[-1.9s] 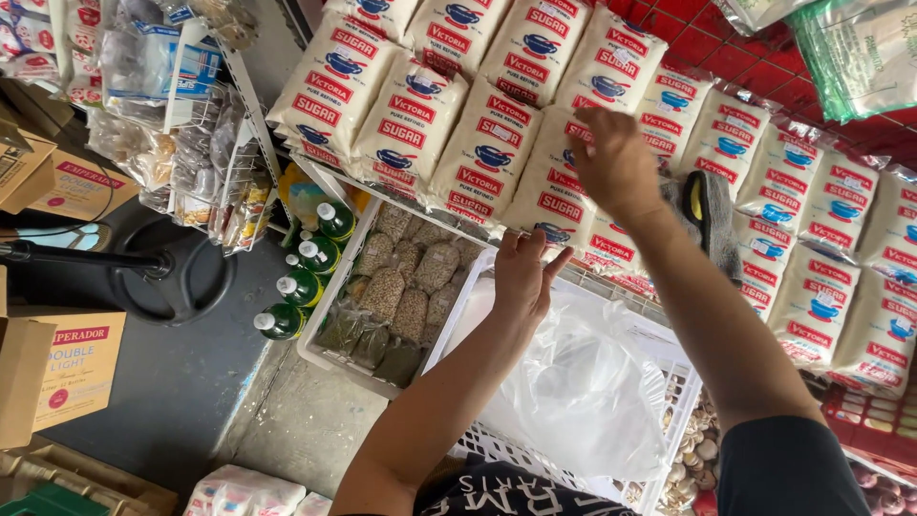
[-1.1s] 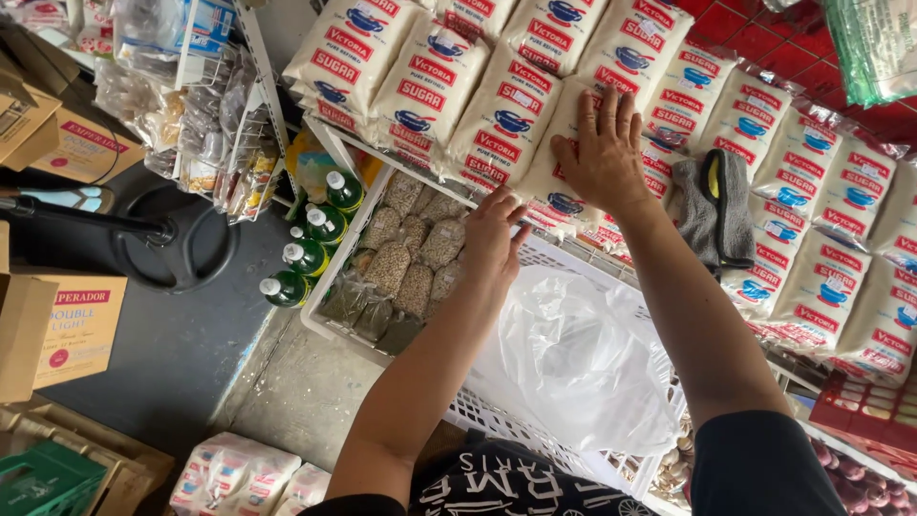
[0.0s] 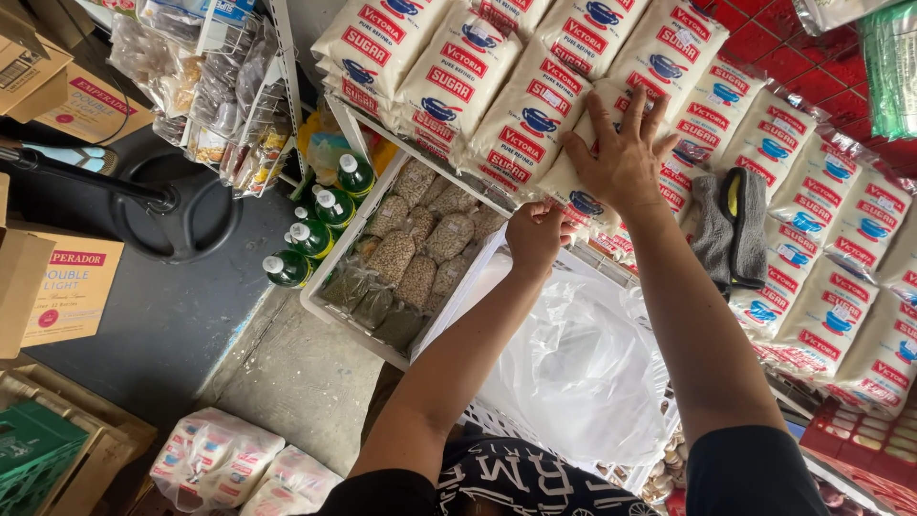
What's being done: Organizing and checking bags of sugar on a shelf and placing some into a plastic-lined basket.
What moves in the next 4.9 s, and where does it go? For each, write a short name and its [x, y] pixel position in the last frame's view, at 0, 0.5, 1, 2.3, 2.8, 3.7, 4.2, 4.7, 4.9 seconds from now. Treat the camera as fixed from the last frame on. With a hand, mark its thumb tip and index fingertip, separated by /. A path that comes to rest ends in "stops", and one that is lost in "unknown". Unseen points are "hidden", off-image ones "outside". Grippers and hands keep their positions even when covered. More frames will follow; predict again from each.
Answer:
white Victoria sugar bag: [599, 162] [599, 161] [610, 148] stops
white Victoria sugar bag: hidden hidden hidden hidden hidden hidden hidden [540, 296] [566, 341]
translucent white plastic bag: [573, 365] [573, 365] [573, 365] [573, 365] [573, 365] [570, 344] stops
left hand: [560, 208]/[557, 207] [558, 209]/[556, 210] [530, 246]/[529, 241] [477, 328]/[490, 289] [473, 344]/[489, 316] [482, 348]/[489, 295] [479, 349]/[489, 296] [475, 343]/[486, 290] [476, 341]/[477, 294]
right hand: [562, 141]/[589, 96] [567, 136]/[594, 92] [549, 142]/[587, 92] [498, 359]/[515, 326] [511, 372]/[499, 359] [494, 294]/[512, 289] [501, 287]/[506, 280] [528, 306]/[557, 297] [556, 360]/[584, 338]

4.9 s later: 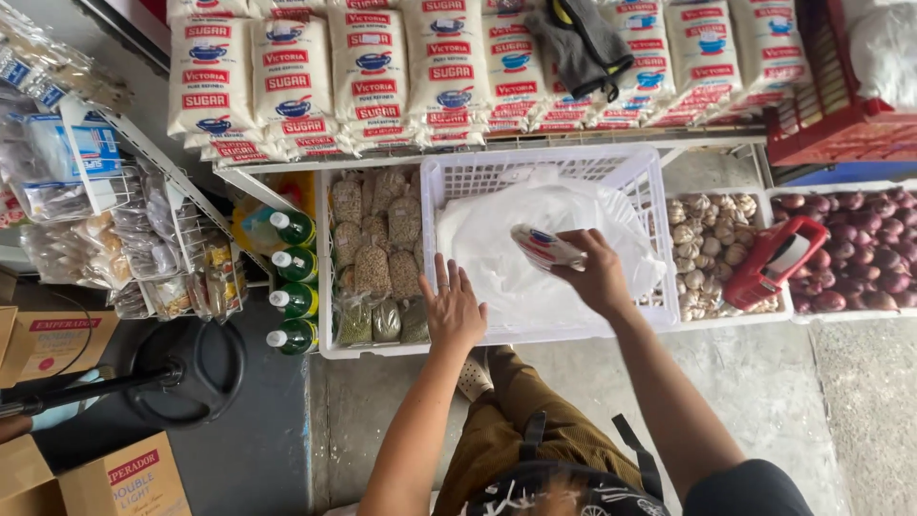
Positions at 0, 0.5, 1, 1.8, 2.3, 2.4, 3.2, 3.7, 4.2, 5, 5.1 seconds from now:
white Victoria sugar bag: [547, 249] [618, 172] [539, 262] [650, 210] [579, 241] [573, 238] [572, 208] [549, 185] [641, 156] [453, 207] [439, 194]
gray cloth with black and yellow trim: [580, 43] [580, 43] [580, 43] [580, 43] [580, 43] [622, 18] [565, 172] [574, 196] [656, 198] [497, 146] [471, 195]
left hand: [485, 306]/[458, 270] [480, 297]/[463, 312] [475, 304]/[485, 287] [521, 272]/[513, 270] [549, 218]/[574, 201] [535, 227]/[565, 207] [527, 183]/[546, 147] [518, 170]/[557, 130] [678, 192]/[665, 108] [393, 189]/[441, 131] [390, 187]/[435, 137]
right hand: [552, 270]/[559, 237] [610, 192]/[642, 167] [544, 278]/[553, 253] [680, 229]/[704, 204] [691, 124]/[691, 94] [682, 57]/[695, 21] [625, 173]/[600, 128] [628, 198]/[595, 154] [705, 118]/[614, 104] [494, 174]/[481, 123] [473, 220]/[447, 173]

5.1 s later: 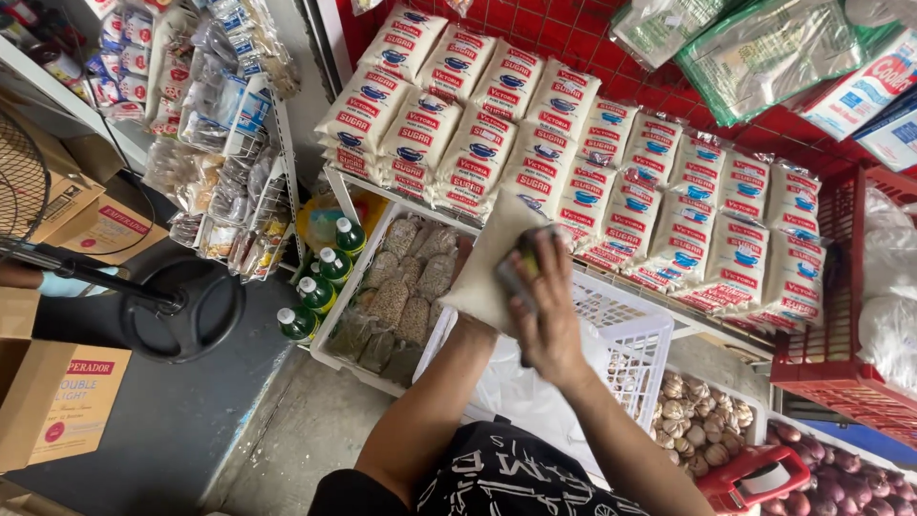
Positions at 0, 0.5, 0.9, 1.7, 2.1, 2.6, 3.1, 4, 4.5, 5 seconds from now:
white Victoria sugar bag: [496, 265] [517, 279] [495, 261] [531, 252] [503, 264] [493, 271] [506, 194] [583, 90] [574, 89] [575, 90]
gray cloth with black and yellow trim: [521, 277] [541, 218] [630, 211] [649, 197] stops
left hand: [462, 242]/[514, 223] [479, 236]/[516, 215] [461, 219]/[497, 198] [501, 192]/[512, 201] [488, 212]/[496, 225] [493, 225]/[500, 231] [479, 137]/[488, 163] [501, 126]/[512, 129] [508, 142]/[516, 144] [521, 158]/[530, 159]
right hand: [518, 294]/[517, 252] [527, 223]/[518, 197] [614, 175]/[636, 153] [572, 235]/[523, 205] [546, 259]/[509, 246] [507, 275]/[532, 234] [526, 182]/[524, 153] [597, 82]/[607, 59] [592, 70]/[596, 40] [570, 65]/[583, 42]

